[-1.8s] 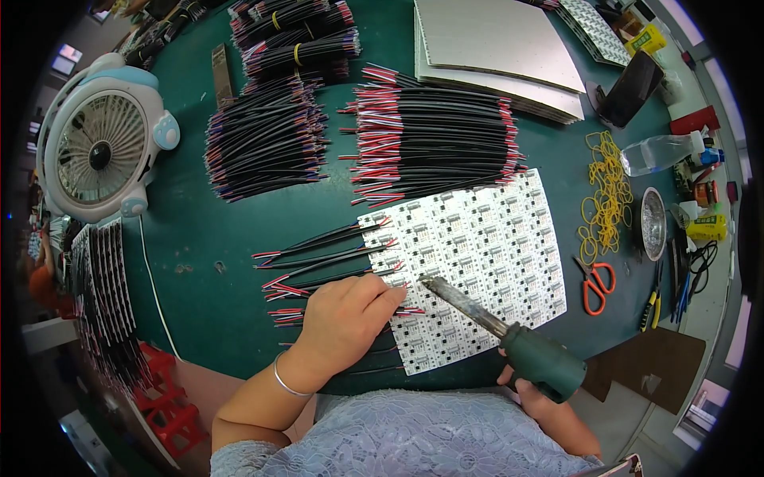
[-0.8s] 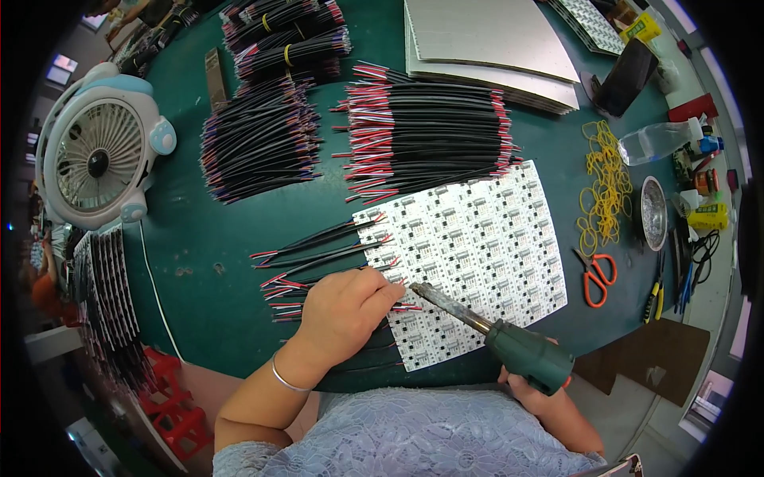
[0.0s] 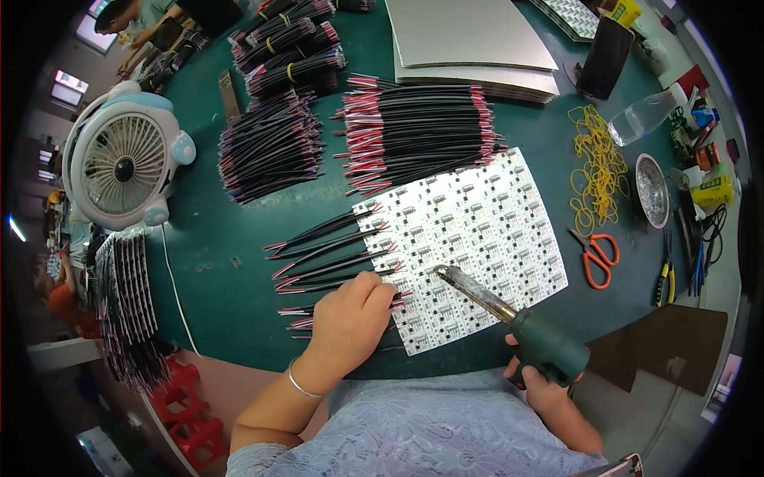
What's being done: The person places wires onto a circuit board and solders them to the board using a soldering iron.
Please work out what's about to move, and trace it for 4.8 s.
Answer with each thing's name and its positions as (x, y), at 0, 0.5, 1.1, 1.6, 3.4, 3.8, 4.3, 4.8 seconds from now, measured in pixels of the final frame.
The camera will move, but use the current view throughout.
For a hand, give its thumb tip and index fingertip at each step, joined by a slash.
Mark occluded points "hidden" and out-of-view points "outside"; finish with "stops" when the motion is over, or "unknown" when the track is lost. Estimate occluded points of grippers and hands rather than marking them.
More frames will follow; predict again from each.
green soldering gun: (534, 332) (523, 336) (525, 333) (519, 336) (514, 336) (528, 339) (514, 343) (519, 346)
right hand: (519, 370)/(522, 332) (509, 371)/(506, 348) (513, 371)/(515, 330) (508, 374)/(508, 336) (505, 369)/(506, 347) (511, 370)/(510, 353) (505, 373)/(506, 350) (503, 377)/(503, 362)

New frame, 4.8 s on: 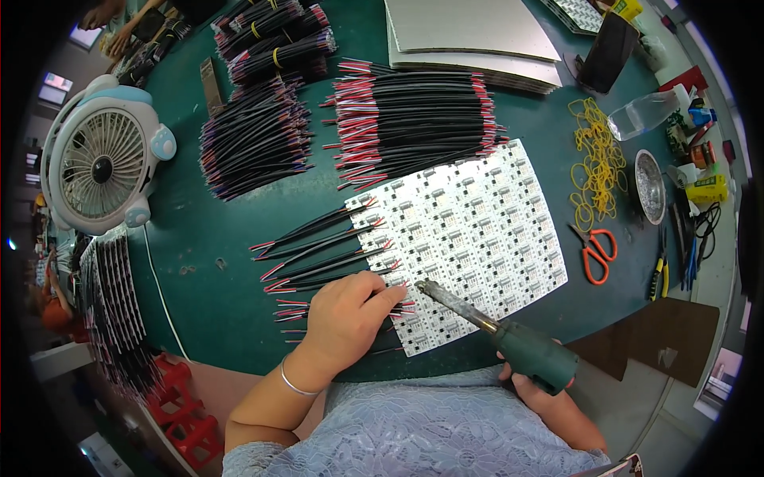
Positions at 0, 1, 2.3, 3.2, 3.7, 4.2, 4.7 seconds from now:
green soldering gun: (518, 342) (672, 314) (524, 352) (531, 352) (522, 354) (527, 356) (523, 361)
handful of black wires with red-white tips: (340, 309) (334, 306) (347, 332) stops
black wire with red-white tips: (349, 295) hidden (336, 304) stops
black wire with red-white tips: hidden hidden (357, 311) (355, 311) (351, 312) (351, 312) (333, 303)
left hand: (381, 304)/(399, 294) (365, 298)/(380, 289) (385, 324)/(408, 308) (384, 322)/(406, 308) stops
right hand: (502, 373)/(502, 358) (649, 326)/(656, 300) (504, 377)/(502, 358) (505, 379)/(504, 361) (500, 384)/(499, 367) (502, 382)/(500, 365) (505, 387)/(501, 372)

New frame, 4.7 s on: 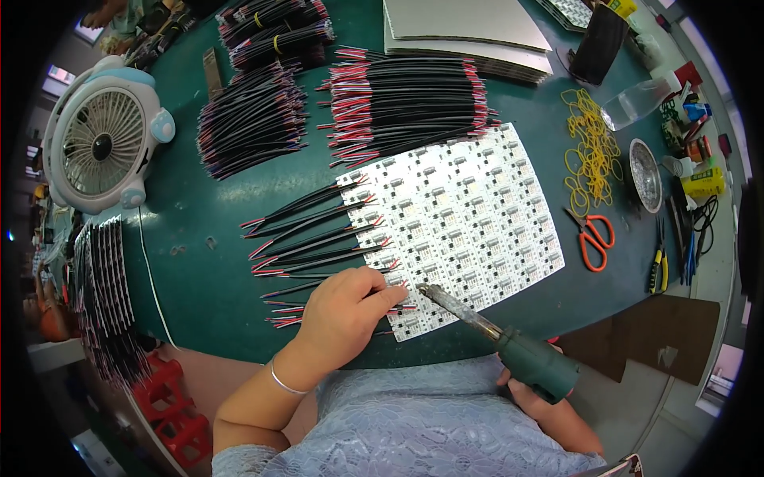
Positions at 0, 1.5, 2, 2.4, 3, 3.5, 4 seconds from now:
green soldering gun: (522, 352) (543, 352) (537, 359) (522, 363) (516, 361) (525, 360) (511, 359)
black wire with red-white tips: (322, 285) (328, 304) stops
left hand: (378, 302)/(399, 293) (391, 324)/(395, 315) (388, 324)/(400, 312) stops
right hand: (503, 379)/(498, 363) (517, 382)/(519, 349) (514, 385)/(512, 364) (505, 386)/(500, 374) (500, 383)/(499, 365) (507, 387)/(505, 376) (502, 388)/(499, 372)

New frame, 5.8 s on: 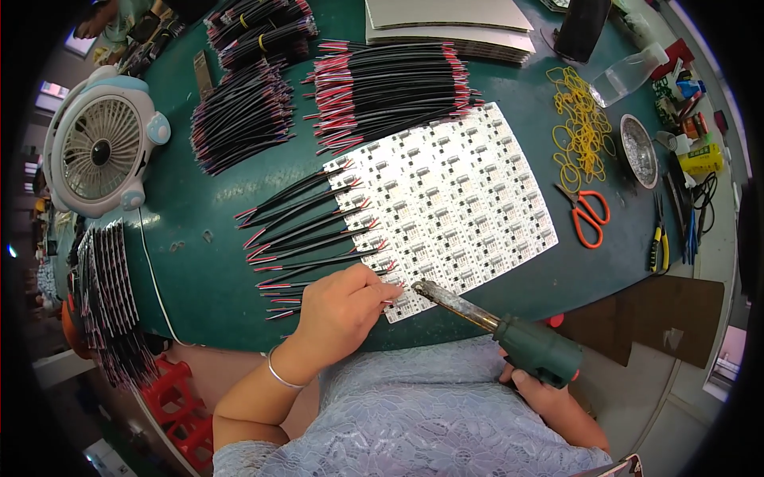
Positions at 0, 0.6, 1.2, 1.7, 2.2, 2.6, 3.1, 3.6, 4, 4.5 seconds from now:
green soldering gun: (522, 340) (512, 341) (555, 339) (528, 349) (518, 344) (533, 346) (573, 313) (675, 237) (650, 288) (534, 350)
left hand: (378, 302)/(394, 292) (380, 304)/(396, 293) (379, 318)/(385, 311) (391, 323)/(402, 316) (391, 322)/(403, 312) (391, 322)/(403, 314) (395, 316)/(400, 309) (390, 320)/(406, 308) stops
right hand: (507, 374)/(508, 349) (501, 376)/(500, 356) (534, 377)/(533, 333) (513, 382)/(512, 363) (506, 380)/(504, 357) (511, 377)/(510, 362) (554, 347)/(564, 309) (668, 255)/(677, 240) (628, 324)/(636, 278) (516, 380)/(514, 362)

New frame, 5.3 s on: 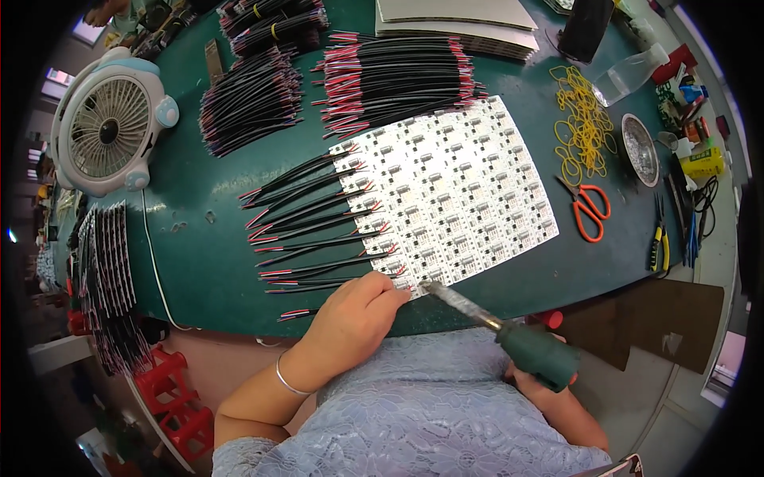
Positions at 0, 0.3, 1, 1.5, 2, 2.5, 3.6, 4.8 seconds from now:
green soldering gun: (522, 343) (534, 343) (519, 346) (612, 236) (584, 169) (590, 217) (592, 207) (599, 213)
white circuit board panel: (448, 196) (448, 196) (448, 196) (448, 196) (443, 204) (443, 228) stops
black wire with red-white tips: (330, 308) (331, 307) (331, 309) (315, 333) (315, 333) (315, 333) (315, 333) hidden
handful of black wires with red-blue tips: hidden hidden hidden hidden hidden hidden (191, 138) (300, 198)
left hand: (388, 307)/(404, 296) (390, 306)/(403, 297) (387, 308)/(405, 299) (391, 312)/(405, 301) (362, 220)/(342, 168) (288, 132)/(291, 98) (187, 122)/(190, 117) (341, 189)/(352, 167)
right hand: (505, 369)/(504, 353) (517, 370)/(513, 354) (504, 376)/(504, 356) (608, 266)/(591, 231) (583, 189)/(561, 165) (586, 230)/(571, 202) (592, 226)/(575, 200) (575, 263)/(563, 218)

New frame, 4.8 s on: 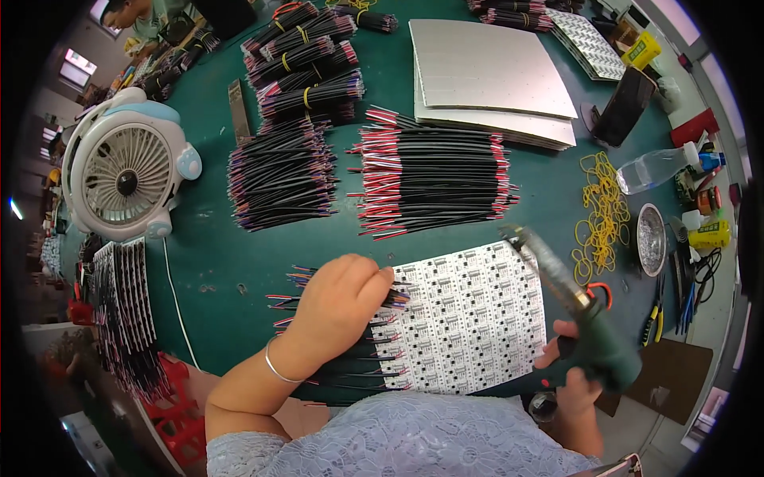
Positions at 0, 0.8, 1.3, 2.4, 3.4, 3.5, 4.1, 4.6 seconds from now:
green soldering gun: (596, 332) (517, 326) (503, 330) (502, 334) (541, 325) (533, 330) (500, 347) (495, 343)
handful of black wires with red-blue tips: (338, 298) (335, 300) (333, 299) (335, 296) (336, 314) stops
left hand: (376, 290)/(388, 274) (373, 297)/(382, 284) (373, 297)/(383, 281) (372, 297)/(383, 283) (369, 322)/(385, 301) (368, 319)/(381, 303) (377, 313)/(388, 300) (376, 311)/(388, 300)
right hand: (566, 373)/(566, 329) (504, 364)/(496, 329) (487, 371)/(487, 348) (486, 374)/(491, 349) (519, 362)/(519, 322) (516, 365)/(517, 327) (485, 387)/(487, 364) (480, 384)/(491, 349)

